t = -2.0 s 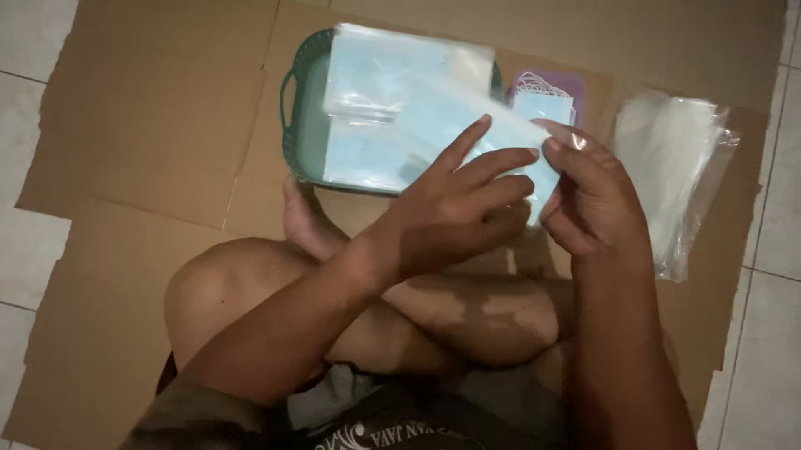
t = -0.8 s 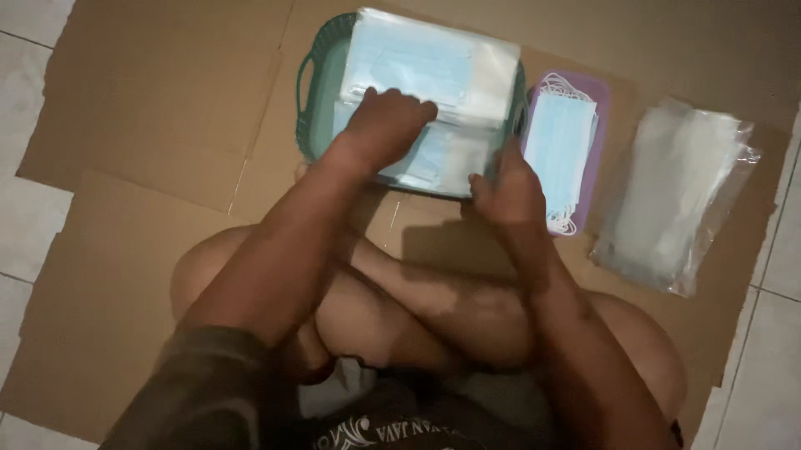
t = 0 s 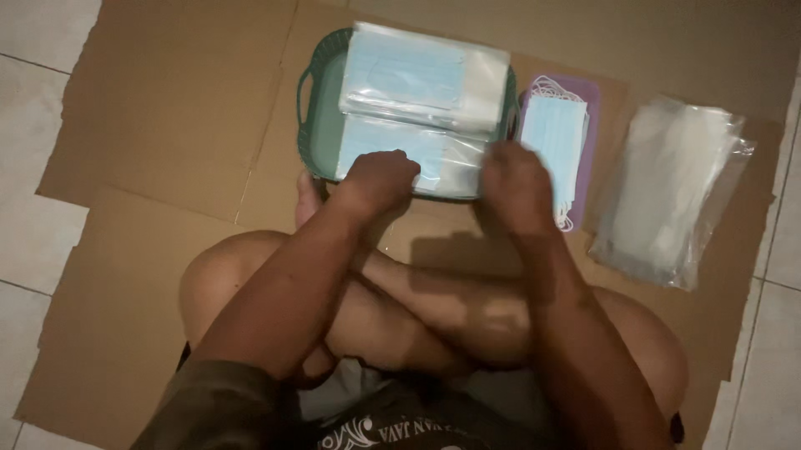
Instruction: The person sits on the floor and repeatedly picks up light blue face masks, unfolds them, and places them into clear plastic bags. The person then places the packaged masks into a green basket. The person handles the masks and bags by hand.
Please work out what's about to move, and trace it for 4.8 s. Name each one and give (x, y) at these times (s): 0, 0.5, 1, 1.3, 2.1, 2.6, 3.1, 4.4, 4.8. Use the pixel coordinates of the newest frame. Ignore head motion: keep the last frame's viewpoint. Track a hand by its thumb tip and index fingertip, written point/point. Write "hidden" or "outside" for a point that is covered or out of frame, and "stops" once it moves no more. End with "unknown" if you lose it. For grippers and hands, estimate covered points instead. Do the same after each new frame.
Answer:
light blue face mask: (553, 148) (553, 148) (553, 148) (553, 148) (553, 148) (547, 137) (547, 137) (461, 152) (491, 163)
left hand: (398, 192)/(402, 184) (408, 212)/(420, 200) (423, 210)/(434, 203) (420, 215)/(432, 205) (432, 218)/(440, 204) (427, 218)/(431, 204) (418, 218)/(428, 205) (477, 120)/(458, 124) (486, 132)/(487, 125)
right hand: (490, 163)/(490, 152) (538, 169)/(543, 173) (552, 163)/(551, 168) (542, 167)/(555, 152) (539, 171)/(542, 180) (535, 175)/(540, 174) (546, 169)/(549, 166) (497, 155)/(505, 147) (527, 143)/(523, 143)

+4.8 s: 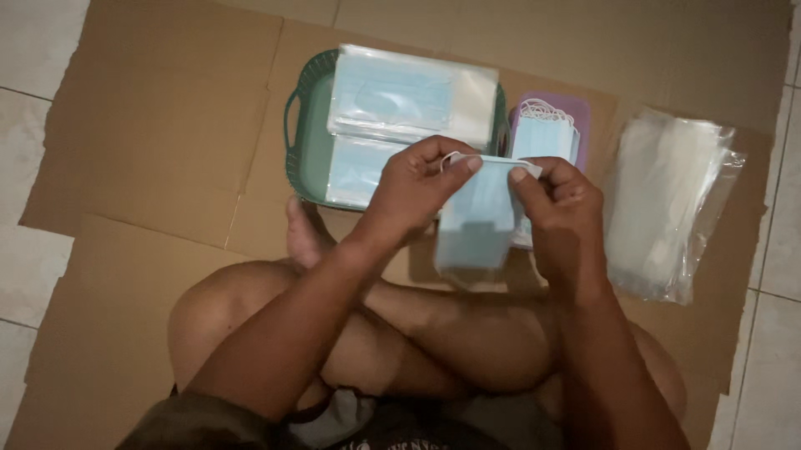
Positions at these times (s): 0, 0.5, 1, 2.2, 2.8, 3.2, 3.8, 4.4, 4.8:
light blue face mask: (479, 210) (472, 228) (482, 212) (482, 206) (482, 231) (487, 234) (478, 216) (459, 164) (459, 137)
left hand: (475, 160)/(476, 152) (480, 171)/(481, 175) (473, 154)/(482, 168) (481, 204)/(488, 173) (483, 171)/(486, 172) (476, 173)/(483, 181) (479, 170)/(471, 171) (417, 116)/(394, 92) (435, 133)/(439, 125)
right hand: (517, 170)/(514, 169) (512, 170)/(504, 182) (531, 158)/(515, 185) (504, 190)/(481, 178) (479, 194)/(488, 195) (522, 165)/(504, 191) (490, 197)/(493, 214) (524, 189)/(519, 182) (431, 217)/(448, 196)

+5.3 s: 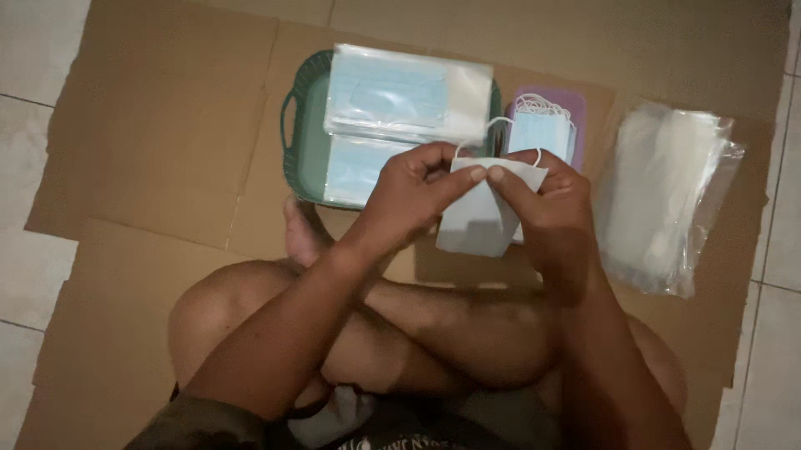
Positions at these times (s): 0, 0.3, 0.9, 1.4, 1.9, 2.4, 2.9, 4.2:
light blue face mask: (486, 206) (476, 218) (471, 215) (445, 174) (479, 197) (480, 212) (478, 222) (441, 172)
left hand: (481, 172)/(479, 165) (470, 168)/(472, 165) (486, 190)/(470, 140) (400, 113)/(397, 124) (472, 198)/(488, 154) (485, 202)/(485, 167) (461, 165)/(467, 171) (397, 106)/(394, 125)
right hand: (491, 173)/(495, 170) (503, 162)/(491, 168) (486, 182)/(487, 202) (511, 191)/(502, 195) (509, 191)/(488, 176) (497, 172)/(505, 164) (514, 159)/(511, 160) (501, 194)/(493, 186)

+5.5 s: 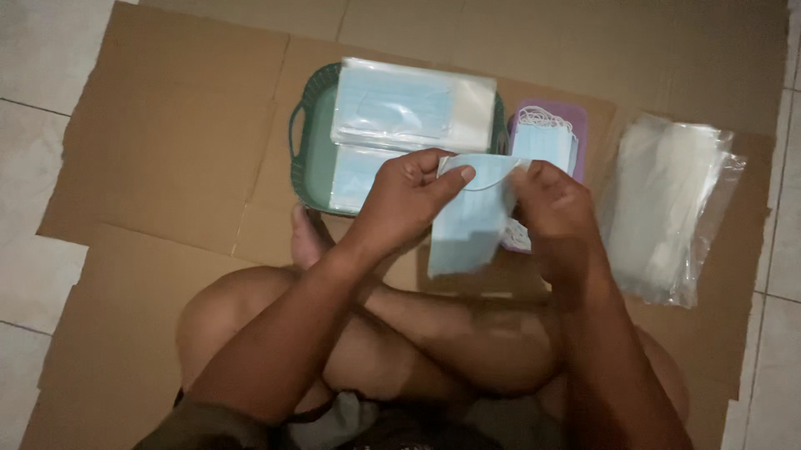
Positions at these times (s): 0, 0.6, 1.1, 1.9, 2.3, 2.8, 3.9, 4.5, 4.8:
light blue face mask: (473, 212) (458, 200) (458, 208) (456, 209) (456, 207) (472, 212) (500, 258) (613, 178) (526, 214)
clear plastic bag: hidden hidden (663, 190) (661, 197) (672, 196) (473, 217) (457, 205) (402, 136) (410, 114)
left hand: (462, 178)/(465, 172) (462, 169)/(464, 162) (466, 179)/(466, 172) (465, 180)/(464, 175) (462, 179)/(471, 173) (485, 193)/(481, 180) (475, 223)/(486, 140) (372, 93)/(372, 96) (406, 112)/(403, 114)
right hand: (512, 173)/(503, 184) (603, 189)/(638, 188) (644, 201)/(632, 212) (623, 207)/(631, 203) (675, 181)/(728, 152) (485, 182)/(480, 190) (504, 251)/(507, 265) (610, 172)/(632, 118) (540, 193)/(518, 151)

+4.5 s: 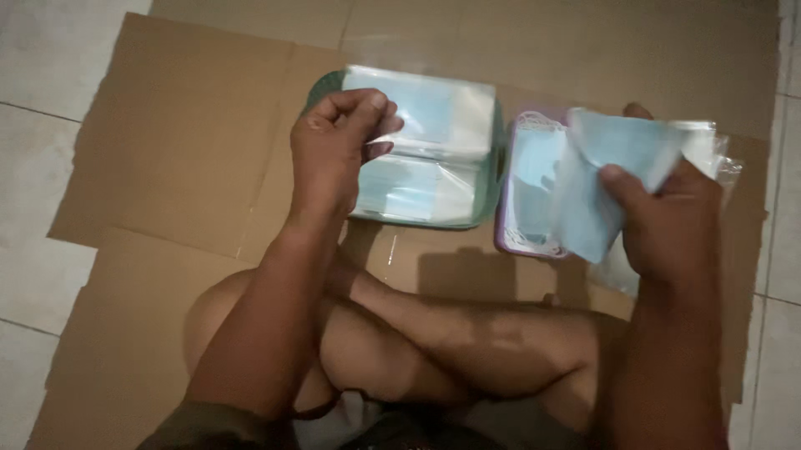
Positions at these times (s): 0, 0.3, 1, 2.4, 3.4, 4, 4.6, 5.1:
light blue face mask: (611, 179) (527, 213) (516, 202) (478, 221) (469, 203) (459, 174) (450, 161) (455, 164)
clear plastic bag: (407, 138) (414, 117) (430, 154) (452, 122) (424, 104) (395, 81) (427, 116) (434, 135)
left hand: (378, 96)/(378, 100) (410, 115)/(407, 117) (429, 139)/(410, 94) (436, 128)/(430, 118) (452, 193)/(411, 70) (408, 122)/(380, 65) (438, 155)/(415, 85) (449, 180)/(447, 144)
right hand: (608, 172)/(629, 120) (540, 192)/(518, 152) (518, 188)/(523, 177) (469, 186)/(473, 187) (497, 191)/(503, 197) (497, 182)/(498, 197) (499, 190)/(502, 186) (508, 184)/(513, 193)

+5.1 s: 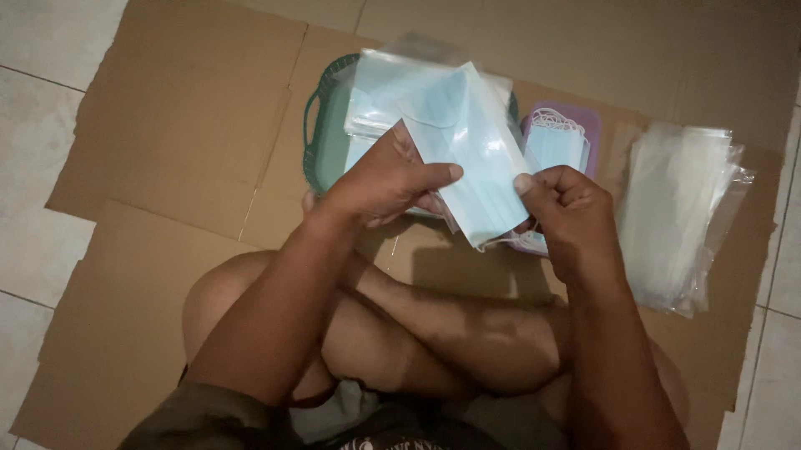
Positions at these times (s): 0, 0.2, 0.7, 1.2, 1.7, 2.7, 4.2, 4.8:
light blue face mask: (469, 156) (453, 120) (466, 122) (478, 132) (465, 132) (453, 135) (459, 163) (470, 151)
clear plastic bag: (451, 125) (435, 104) (450, 100) (461, 114) (453, 117) (441, 123) (432, 128) (443, 121)
left hand: (464, 172)/(463, 135) (444, 140)/(432, 115) (466, 163)/(452, 125) (476, 171)/(470, 132) (489, 169)/(466, 144) (473, 167)/(447, 150) (388, 78)/(419, 52) (457, 144)/(457, 113)
right hand: (522, 180)/(525, 189) (532, 188)/(543, 182) (523, 183)/(518, 162) (516, 176)/(533, 158) (517, 198)/(527, 152) (510, 200)/(514, 150) (497, 189)/(500, 190) (500, 185)/(504, 181)

